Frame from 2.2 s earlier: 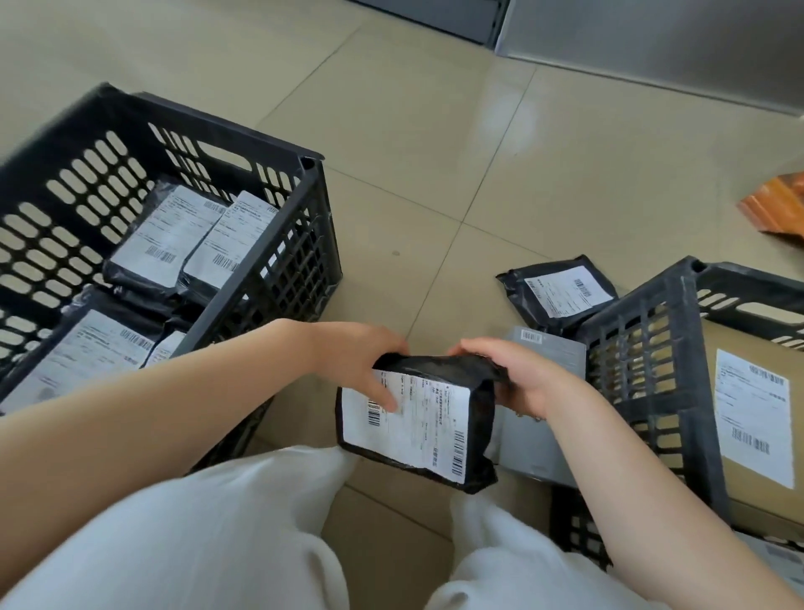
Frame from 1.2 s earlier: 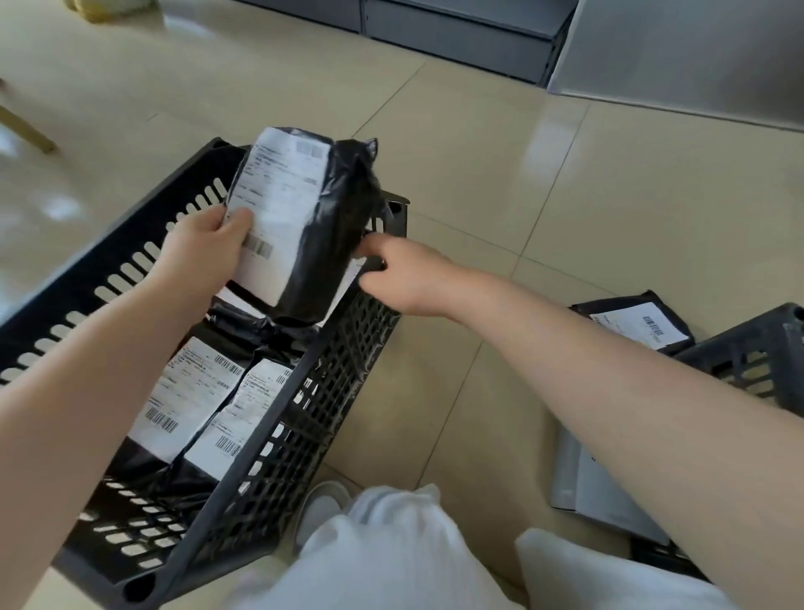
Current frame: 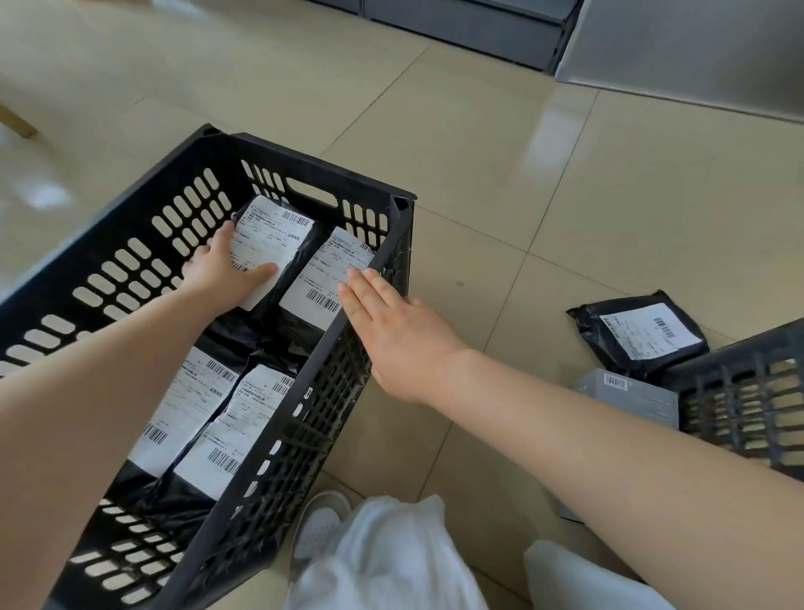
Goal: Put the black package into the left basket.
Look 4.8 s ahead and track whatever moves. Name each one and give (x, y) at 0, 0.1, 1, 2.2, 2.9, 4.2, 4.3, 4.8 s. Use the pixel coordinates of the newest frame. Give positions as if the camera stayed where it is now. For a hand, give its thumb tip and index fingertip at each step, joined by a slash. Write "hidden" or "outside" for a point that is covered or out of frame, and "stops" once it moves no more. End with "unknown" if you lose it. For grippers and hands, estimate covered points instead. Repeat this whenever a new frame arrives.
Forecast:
thick black package with white label: (270, 249) (272, 248) (253, 253) stops
flat black package with white label: (641, 333) (641, 333) (641, 333) (641, 333) (628, 342) (566, 453) (558, 451) (493, 382)
left hand: (277, 266)/(228, 223) (278, 264)/(230, 222) (471, 252)/(455, 197) (450, 367)/(440, 344) (451, 380)/(449, 361) (501, 368)/(503, 355) (491, 358)/(486, 369) (432, 313)/(429, 327)
right hand: (369, 341)/(343, 272) (369, 342)/(343, 273) (517, 346)/(519, 293) (617, 399)/(625, 382) (634, 373)/(628, 364) (579, 370)/(573, 383) (581, 369)/(573, 383) (538, 301)/(543, 243)

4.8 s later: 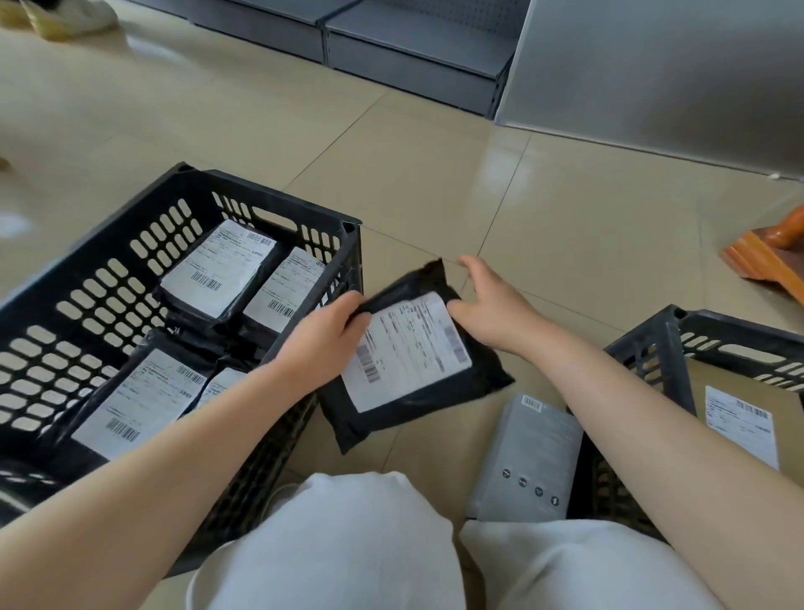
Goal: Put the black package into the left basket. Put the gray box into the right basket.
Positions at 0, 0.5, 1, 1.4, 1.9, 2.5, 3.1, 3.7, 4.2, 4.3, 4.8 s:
flat black package with white label: (408, 356) (296, 295) (192, 333) (184, 387) (204, 400) (204, 384) (200, 400) stops
gray box: (530, 463) (530, 463) (530, 463) (530, 463) (530, 463) (530, 463) (530, 463) (530, 463) (530, 463) (543, 456) (547, 460)
left hand: (368, 310)/(367, 322) (238, 246)/(246, 261) (130, 292)/(131, 311) (129, 363)/(130, 372) (228, 436)/(184, 375) (220, 407)/(253, 355) (258, 373)/(258, 342) (368, 315)/(373, 280) (382, 380)/(387, 350) (382, 389)/(386, 359) (379, 400)/(380, 373)
right hand: (449, 298)/(455, 255) (348, 240)/(387, 201) (279, 350)/(283, 294) (292, 365)/(278, 300) (298, 367)/(279, 307) (305, 371)/(285, 315) (352, 335)/(346, 284) (513, 343)/(526, 316) (531, 424)/(577, 421) (520, 429)/(572, 423) (498, 443)/(558, 412)

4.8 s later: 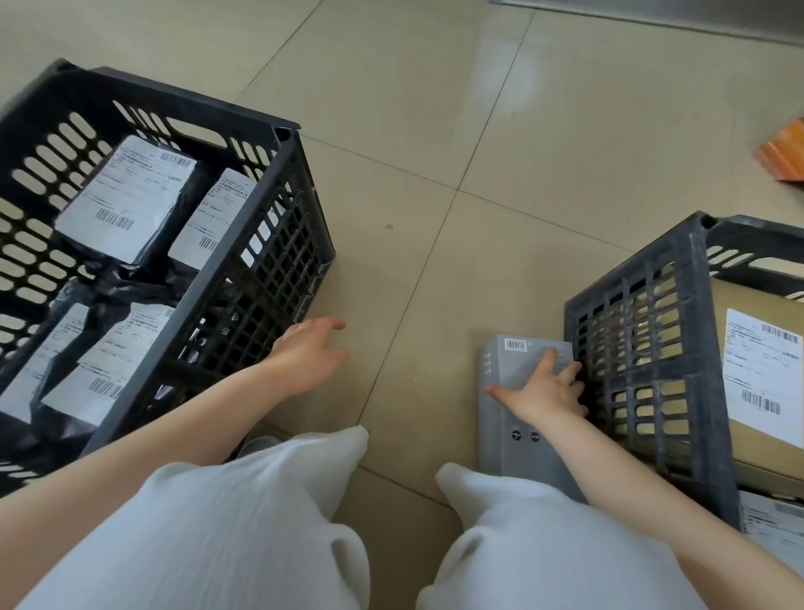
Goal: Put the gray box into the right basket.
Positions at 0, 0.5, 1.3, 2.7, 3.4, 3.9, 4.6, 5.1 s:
gray box: (528, 415) (524, 393) (410, 301) (517, 293) outside outside outside outside
left hand: (340, 348)/(343, 317) (341, 349)/(348, 322) (359, 309)/(396, 336) (450, 233)/(445, 266) outside/(713, 150) (758, 446)/(766, 378) (716, 430)/(741, 379) (719, 430)/(739, 382)
right hand: (483, 385)/(552, 347) (504, 353)/(563, 329) (472, 255)/(430, 269) (580, 269)/(551, 268) outside outside outside outside

